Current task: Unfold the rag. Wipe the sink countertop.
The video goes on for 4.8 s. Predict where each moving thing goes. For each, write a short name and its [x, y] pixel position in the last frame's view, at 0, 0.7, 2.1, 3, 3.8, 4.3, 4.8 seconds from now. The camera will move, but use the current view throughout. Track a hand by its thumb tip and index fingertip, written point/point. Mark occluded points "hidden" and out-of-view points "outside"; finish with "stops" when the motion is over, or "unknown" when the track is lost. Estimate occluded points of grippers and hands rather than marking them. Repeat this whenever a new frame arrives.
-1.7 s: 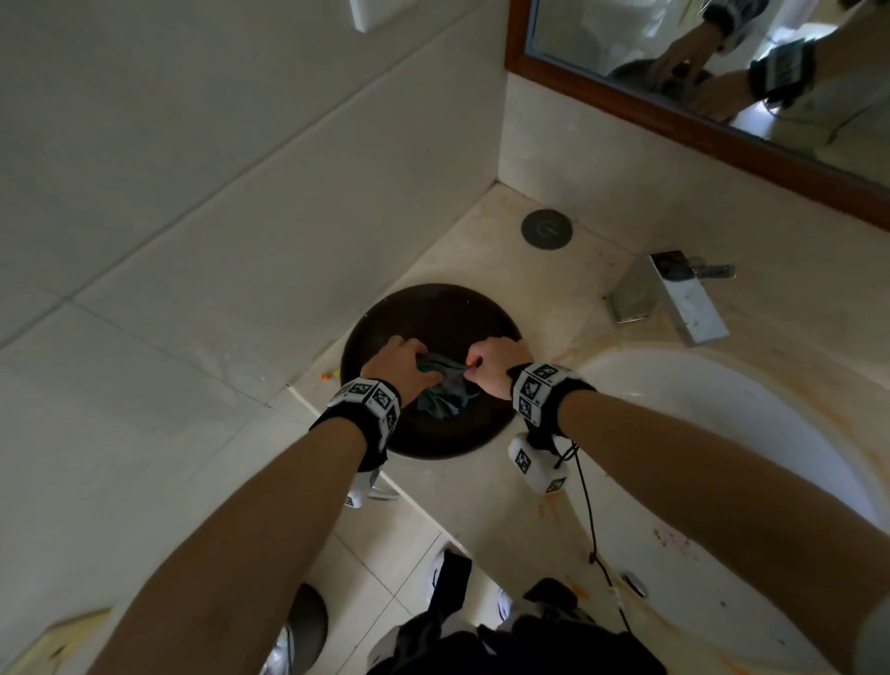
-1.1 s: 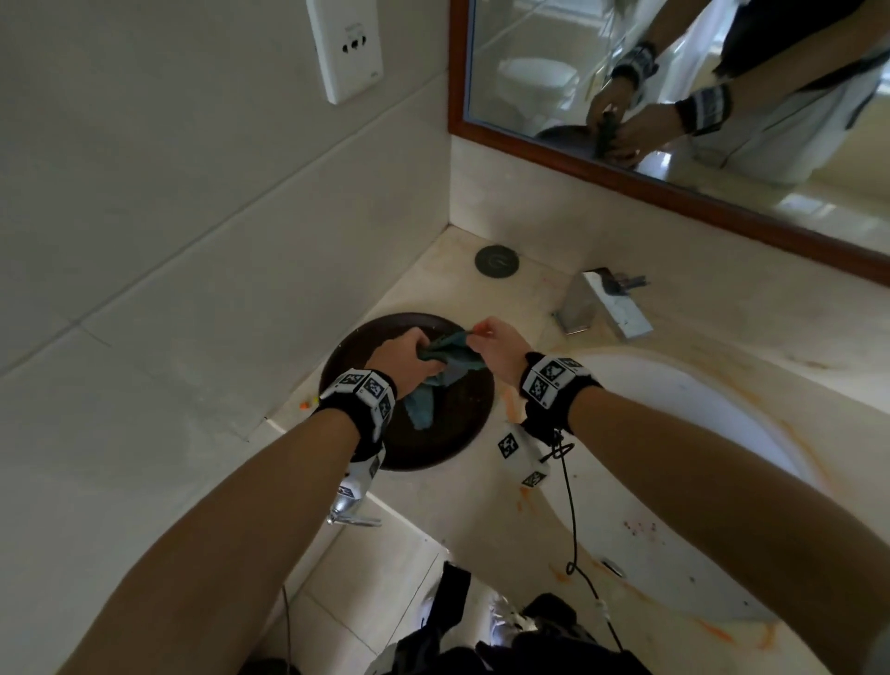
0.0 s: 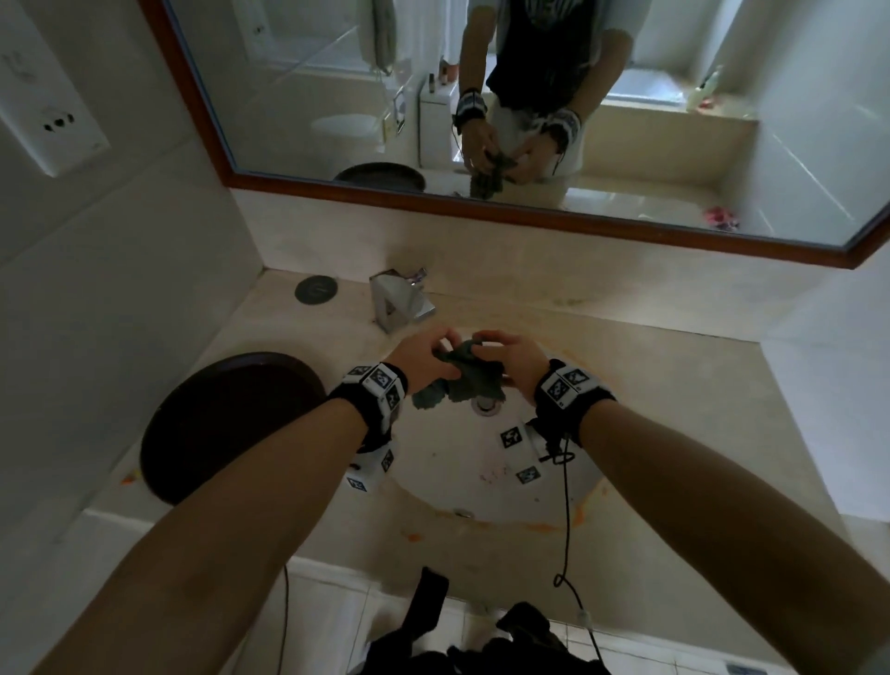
dark green rag: [466, 374] [537, 357] [615, 459] [626, 419] [625, 424] [637, 483] [631, 465]
left hand: [456, 375]/[459, 352] [519, 346]/[513, 339] [597, 377]/[591, 385] [607, 363]/[595, 365] [577, 393]/[575, 372] [562, 413]/[559, 395] [545, 421]/[545, 406]
right hand: [471, 349]/[469, 341] [548, 293]/[554, 297] [702, 398]/[702, 406] [689, 363]/[687, 369] [593, 413]/[609, 386] [615, 472]/[640, 440] [604, 452]/[624, 428]

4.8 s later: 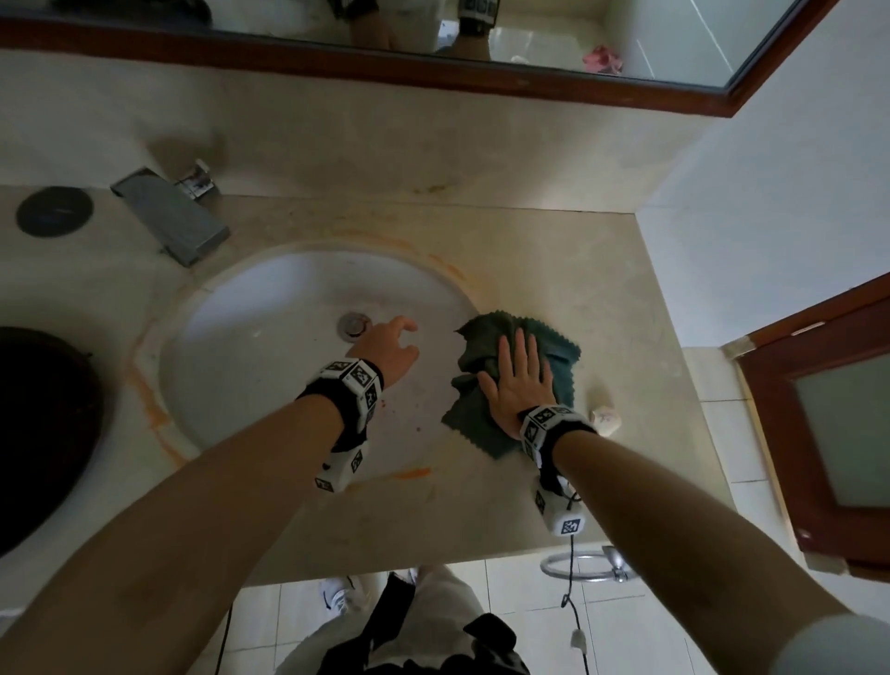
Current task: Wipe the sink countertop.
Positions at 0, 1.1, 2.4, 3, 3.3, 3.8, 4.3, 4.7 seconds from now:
dark green rag: [509, 379] [510, 374] [474, 292] [374, 239] [441, 267] [500, 304] [422, 251] [308, 230]
left hand: [414, 347]/[413, 327] [395, 352]/[388, 336] [360, 292]/[348, 283] [301, 281]/[291, 270] [338, 277]/[330, 266] [352, 284]/[342, 258] [290, 277]/[281, 259] [217, 281]/[203, 276]
right hand: [480, 370]/[502, 336] [477, 373]/[499, 340] [450, 293]/[456, 258] [357, 253]/[347, 227] [424, 281]/[424, 250] [463, 308]/[486, 276] [395, 257]/[402, 227] [281, 239]/[272, 212]

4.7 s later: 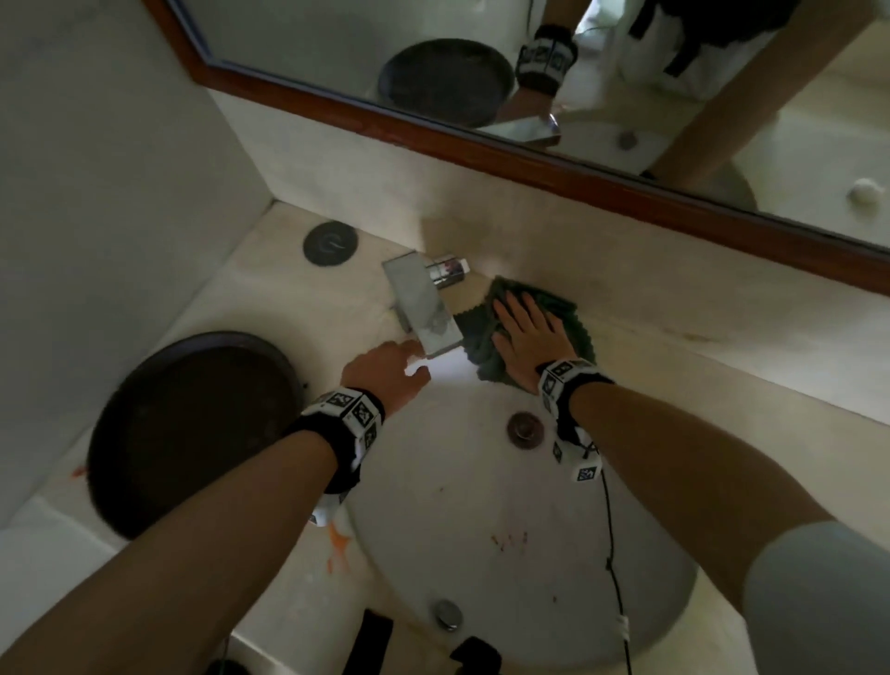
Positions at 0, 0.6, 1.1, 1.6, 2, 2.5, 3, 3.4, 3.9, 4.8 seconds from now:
dark green rag: [526, 331] [512, 334] [659, 417] [662, 414] [581, 352] [471, 342] [389, 360] [354, 396] [331, 462] [353, 381]
left hand: [426, 363]/[415, 347] [419, 374]/[415, 352] [512, 393]/[505, 368] [502, 383]/[489, 353] [427, 366]/[411, 335] [326, 389]/[318, 357] [279, 425]/[271, 390] [248, 461]/[243, 422] [250, 481]/[248, 440] [266, 420]/[258, 383]
right hand: [496, 333]/[497, 299] [485, 342]/[484, 311] [641, 424]/[663, 396] [623, 403]/[649, 376] [547, 355]/[558, 324] [437, 353]/[445, 335] [359, 384]/[356, 355] [332, 431]/[325, 404] [328, 489]/[319, 453] [325, 396]/[329, 354]

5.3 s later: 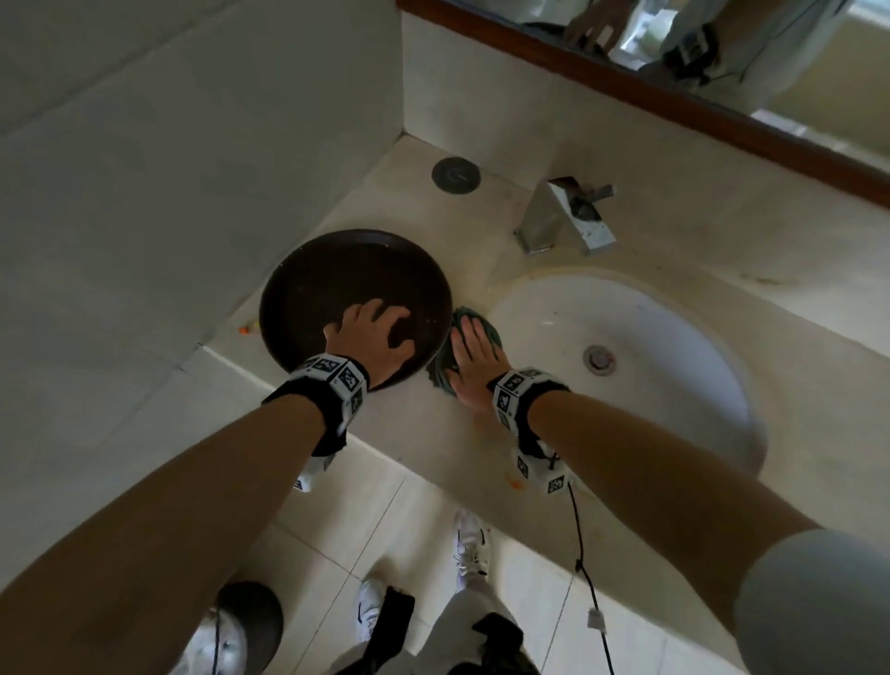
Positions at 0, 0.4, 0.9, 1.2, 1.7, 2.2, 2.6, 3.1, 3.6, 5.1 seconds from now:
dark green rag: [464, 351] [475, 409] [470, 382] [472, 340] [464, 371] [516, 452] [571, 487] [529, 458] [601, 527] [747, 544]
left hand: [410, 341]/[405, 310] [429, 382]/[429, 348] [434, 345]/[431, 312] [421, 328]/[414, 296] [434, 356]/[432, 322] [487, 413]/[492, 377] [534, 420]/[542, 387] [483, 424]/[490, 392] [554, 469]/[566, 435] [676, 457]/[678, 428]
right hand: [447, 369]/[455, 327] [461, 422]/[478, 382] [460, 397]/[468, 355] [451, 348]/[456, 313] [449, 385]/[461, 344] [493, 458]/[510, 416] [548, 486]/[561, 446] [497, 455]/[521, 417] [573, 517]/[591, 478] [705, 521]/[747, 505]

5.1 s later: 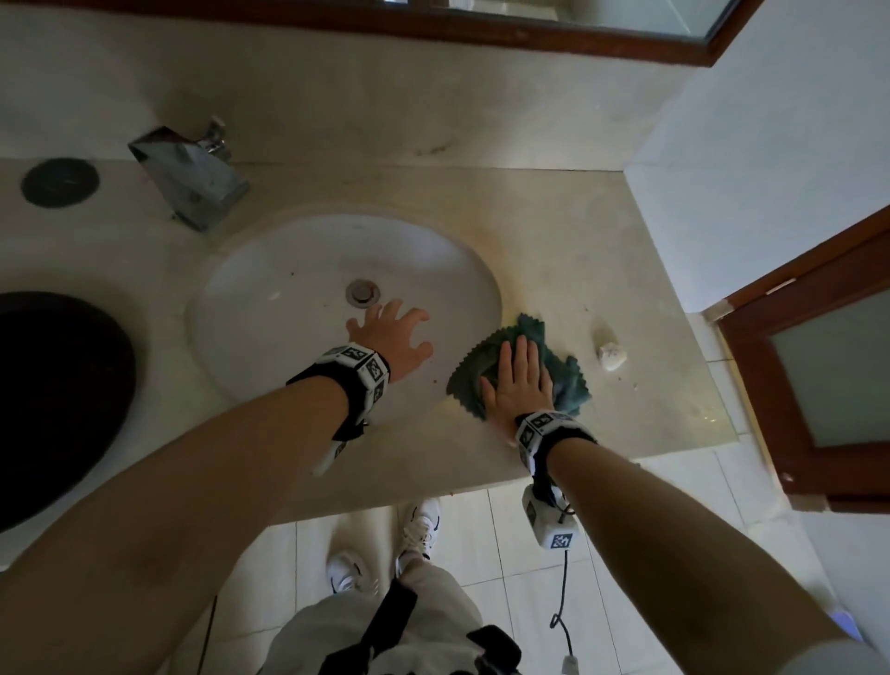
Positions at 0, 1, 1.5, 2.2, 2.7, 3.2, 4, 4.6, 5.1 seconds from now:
dark green rag: [517, 373] [494, 234] [518, 271] [528, 305] [489, 230] [436, 202] [529, 305] [498, 243] [457, 208]
left hand: [429, 343]/[425, 316] [420, 253]/[407, 238] [415, 262]/[405, 246] [419, 269]/[416, 253] [374, 240]/[367, 232] [334, 239]/[326, 233] [385, 282]/[374, 267] [369, 257]/[352, 237] [369, 238]/[354, 225]
right hand: [482, 377]/[506, 343] [463, 250]/[467, 214] [482, 289]/[497, 252] [489, 319]/[510, 277] [456, 256]/[456, 213] [408, 219]/[399, 190] [491, 309]/[509, 277] [467, 256]/[469, 224] [427, 227]/[421, 194]

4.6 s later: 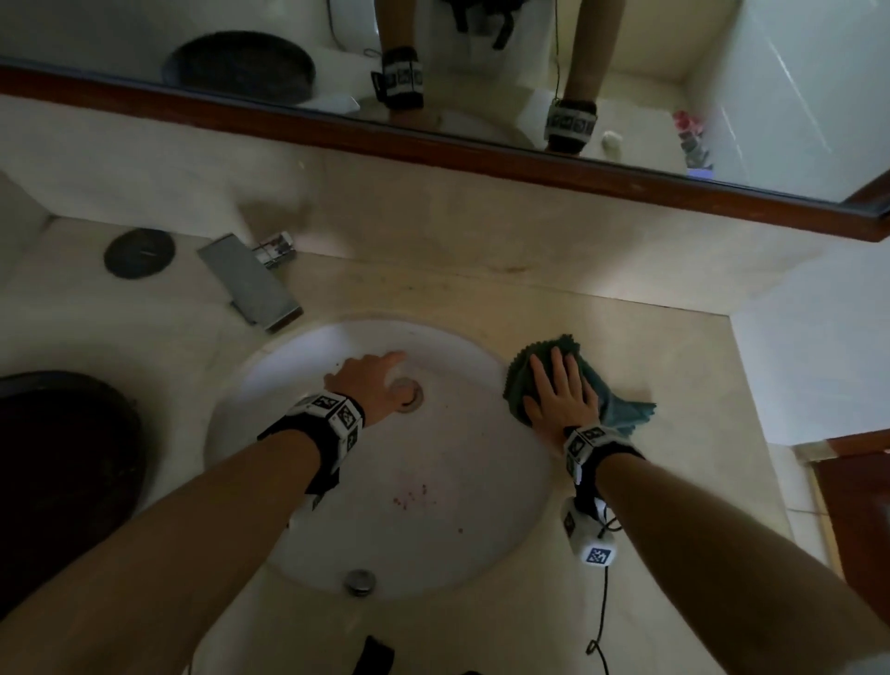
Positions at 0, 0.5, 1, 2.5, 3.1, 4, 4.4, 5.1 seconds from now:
dark green rag: [563, 387] [523, 335] [589, 448] [458, 305] [311, 338] [187, 473] [196, 422] [199, 404]
left hand: [415, 383]/[402, 350] [419, 359]/[407, 336] [467, 411]/[458, 383] [329, 361]/[317, 336] [202, 386]/[193, 354] [100, 497]/[103, 453] [119, 462]/[118, 420] [119, 455]/[114, 416]
right hand: [525, 394]/[534, 355] [486, 351]/[487, 312] [538, 455]/[561, 409] [421, 318]/[416, 287] [275, 348]/[268, 320] [175, 521]/[169, 480] [193, 467]/[182, 420] [178, 451]/[176, 403]

